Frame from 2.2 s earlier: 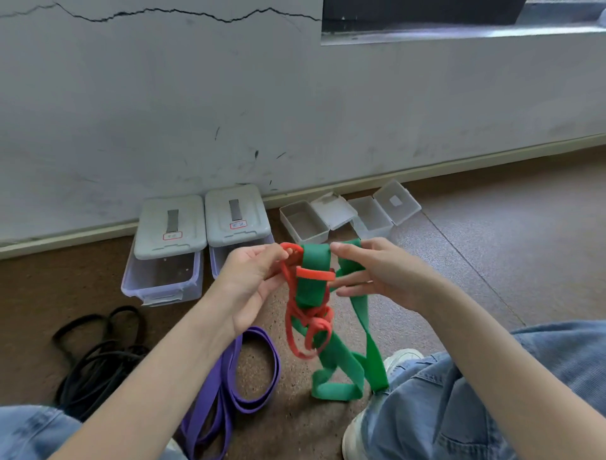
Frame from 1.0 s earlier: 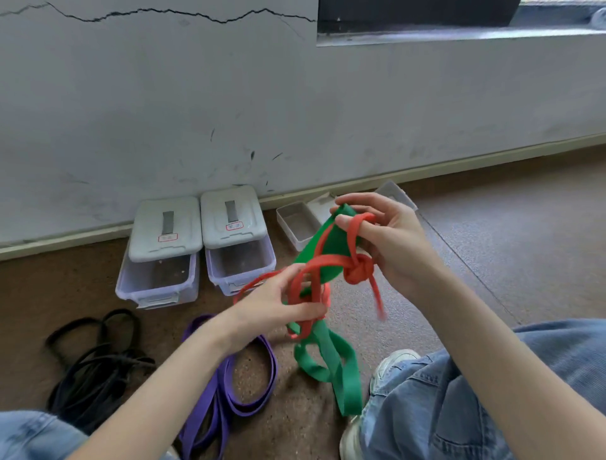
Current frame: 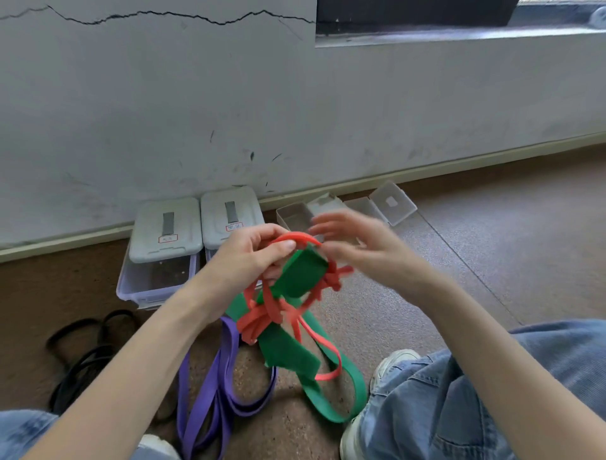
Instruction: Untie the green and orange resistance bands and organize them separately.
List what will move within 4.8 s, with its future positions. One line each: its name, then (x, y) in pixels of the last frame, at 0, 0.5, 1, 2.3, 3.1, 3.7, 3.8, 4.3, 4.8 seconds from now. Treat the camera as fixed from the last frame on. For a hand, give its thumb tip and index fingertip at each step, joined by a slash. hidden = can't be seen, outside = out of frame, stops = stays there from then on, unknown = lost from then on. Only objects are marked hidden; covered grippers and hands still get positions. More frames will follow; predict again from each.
green resistance band: (287, 346) (294, 312) (272, 370) (309, 360) (310, 354) (296, 377) (299, 377) (316, 345) (284, 337)
orange resistance band: (284, 304) (289, 302) (277, 310) (276, 279) (300, 273) (282, 276) (285, 281) (326, 254) (293, 303)
left hand: (294, 243)/(303, 251) (307, 265)/(315, 267) (289, 203)/(289, 220) (266, 220)/(265, 243) (317, 309)/(319, 278) (306, 239)/(303, 231) (302, 240)/(296, 218) (314, 304)/(319, 299) (294, 254)/(299, 255)
right hand: (321, 251)/(309, 224) (329, 289)/(314, 264) (293, 311)/(300, 271) (330, 294)/(335, 254) (321, 222)/(314, 217) (283, 303)/(263, 275) (274, 305)/(264, 290) (336, 212)/(328, 215) (288, 306)/(296, 281)

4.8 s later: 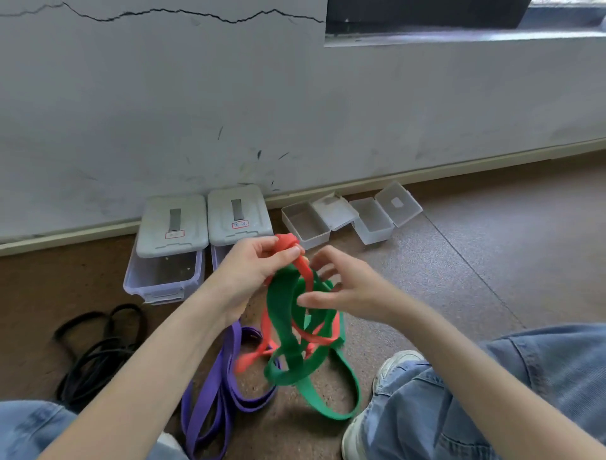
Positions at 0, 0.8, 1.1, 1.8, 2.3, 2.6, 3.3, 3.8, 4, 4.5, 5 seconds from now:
green resistance band: (292, 332) (313, 299) (287, 322) (360, 310) (284, 310) (325, 293) (292, 284) (326, 285) (318, 317) (307, 319) (309, 319)
orange resistance band: (301, 299) (299, 237) (299, 289) (323, 310) (322, 243) (315, 260) (302, 284) (313, 265) (328, 284) (292, 277) (297, 272)
left hand: (302, 251)/(307, 252) (297, 201)/(305, 204) (318, 240)/(325, 244) (344, 267)/(354, 279) (275, 259)/(280, 234) (265, 228)/(277, 209) (285, 200)/(302, 201) (271, 248)/(239, 221) (333, 276)/(339, 256) (276, 255)/(277, 272) (302, 236)/(315, 236)
right hand: (296, 302)/(303, 278) (352, 229)/(357, 240) (326, 282)/(311, 247) (335, 224)/(322, 237) (379, 211)/(365, 216) (379, 234)/(376, 225) (300, 330)/(300, 283) (347, 254)/(344, 248) (344, 256)/(335, 246) (369, 240)/(379, 244) (335, 242)/(324, 222)

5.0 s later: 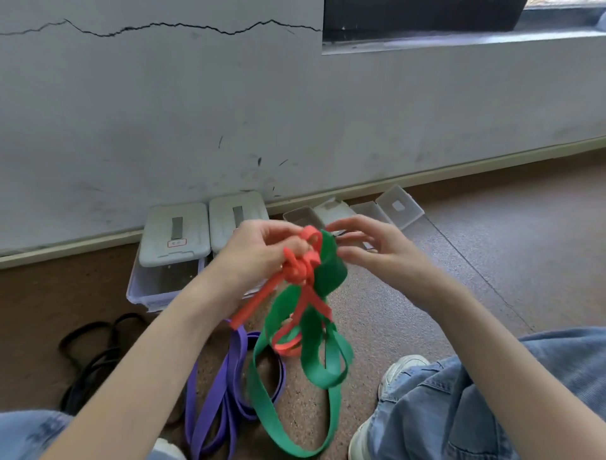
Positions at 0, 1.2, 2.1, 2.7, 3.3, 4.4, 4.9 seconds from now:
green resistance band: (311, 327) (305, 334) (306, 353) (302, 323) (329, 315) (333, 255) (311, 318)
orange resistance band: (298, 280) (307, 305) (301, 296) (306, 300) (306, 329) (317, 398) (317, 398)
left hand: (303, 244)/(316, 244) (328, 234)/(340, 237) (310, 217)/(317, 224) (305, 243)/(309, 242) (286, 280)/(280, 295) (310, 210)/(318, 216) (304, 246)/(317, 257)
right hand: (336, 249)/(324, 229) (343, 227)/(345, 229) (317, 259)/(314, 266) (335, 231)/(324, 221) (349, 226)/(341, 228) (316, 263)/(316, 267) (362, 242)/(352, 250)

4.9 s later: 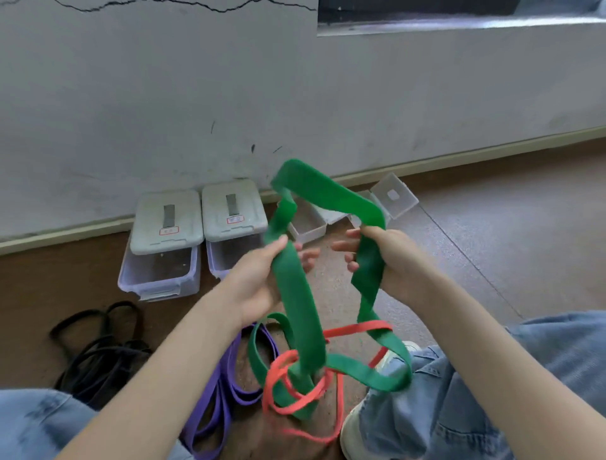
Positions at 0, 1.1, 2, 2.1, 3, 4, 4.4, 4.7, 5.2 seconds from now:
green resistance band: (303, 304) (307, 283) (279, 278) (277, 273) (288, 276) (333, 253) (347, 260) (354, 276) (362, 293)
orange resistance band: (308, 379) (308, 379) (308, 379) (308, 379) (308, 379) (290, 335) (298, 344) (285, 345) (293, 347)
left hand: (296, 232)/(309, 243) (317, 263)/(324, 258) (336, 205)/(313, 221) (312, 181)/(299, 207) (299, 231)/(304, 219) (317, 250)/(311, 246) (296, 271)/(328, 295) (299, 296)/(312, 306) (309, 332)/(298, 330)
right hand: (356, 228)/(345, 236) (348, 208)/(325, 234) (323, 237)/(287, 222) (288, 273)/(274, 234) (301, 252)/(293, 248) (353, 214)/(333, 205) (374, 210)/(365, 204) (370, 231)/(364, 229) (372, 239)/(371, 233)

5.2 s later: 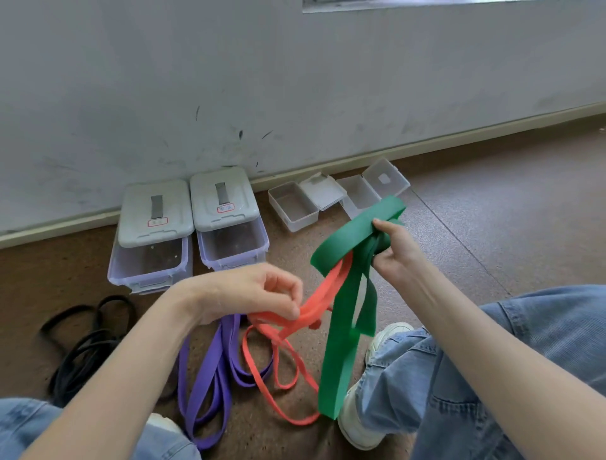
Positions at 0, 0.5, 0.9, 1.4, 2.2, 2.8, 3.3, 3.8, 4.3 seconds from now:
green resistance band: (355, 275) (330, 236) (345, 231) (329, 304) (341, 299) (333, 305) (335, 300) stops
orange resistance band: (289, 332) (258, 364) (258, 364) (258, 364) (258, 364) (258, 364) (256, 368) (302, 284) (407, 246)
left hand: (303, 316)/(292, 315) (293, 277)/(303, 312) (325, 226)/(338, 224) (298, 310)/(299, 315) (337, 299)/(331, 277) (314, 319)/(309, 320) (240, 336)/(241, 317) (306, 286)/(301, 279) (417, 242)/(416, 236)
right hand: (364, 222)/(363, 216) (355, 192)/(342, 189) (350, 198)/(332, 198) (321, 283)/(321, 275) (340, 273)/(342, 258) (334, 285)/(334, 274) (262, 327)/(263, 322) (315, 243)/(311, 246) (397, 218)/(392, 212)

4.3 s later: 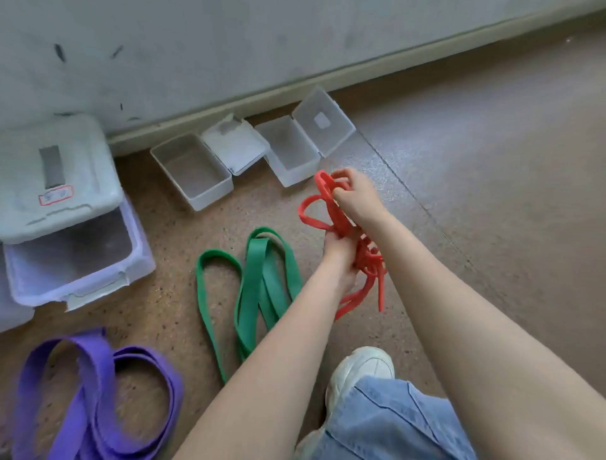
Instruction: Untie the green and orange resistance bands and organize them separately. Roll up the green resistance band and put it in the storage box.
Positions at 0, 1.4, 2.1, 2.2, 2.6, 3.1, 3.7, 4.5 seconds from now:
green resistance band: (254, 294) (254, 294) (254, 294) (254, 294) (262, 311) (145, 385) outside (32, 375)
orange resistance band: (348, 237) (351, 266) stops
purple resistance band: (95, 398) (78, 434) (74, 434) (64, 439) (47, 456) hidden hidden hidden
left hand: (363, 228)/(362, 221) (80, 444)/(14, 440) (89, 435)/(34, 421) (87, 427)/(51, 401) (131, 420)/(121, 382) outside unknown
right hand: (334, 193)/(328, 180) (129, 406)/(149, 347) (106, 405)/(140, 357) (126, 373)/(155, 345) (229, 390)/(233, 366) unknown

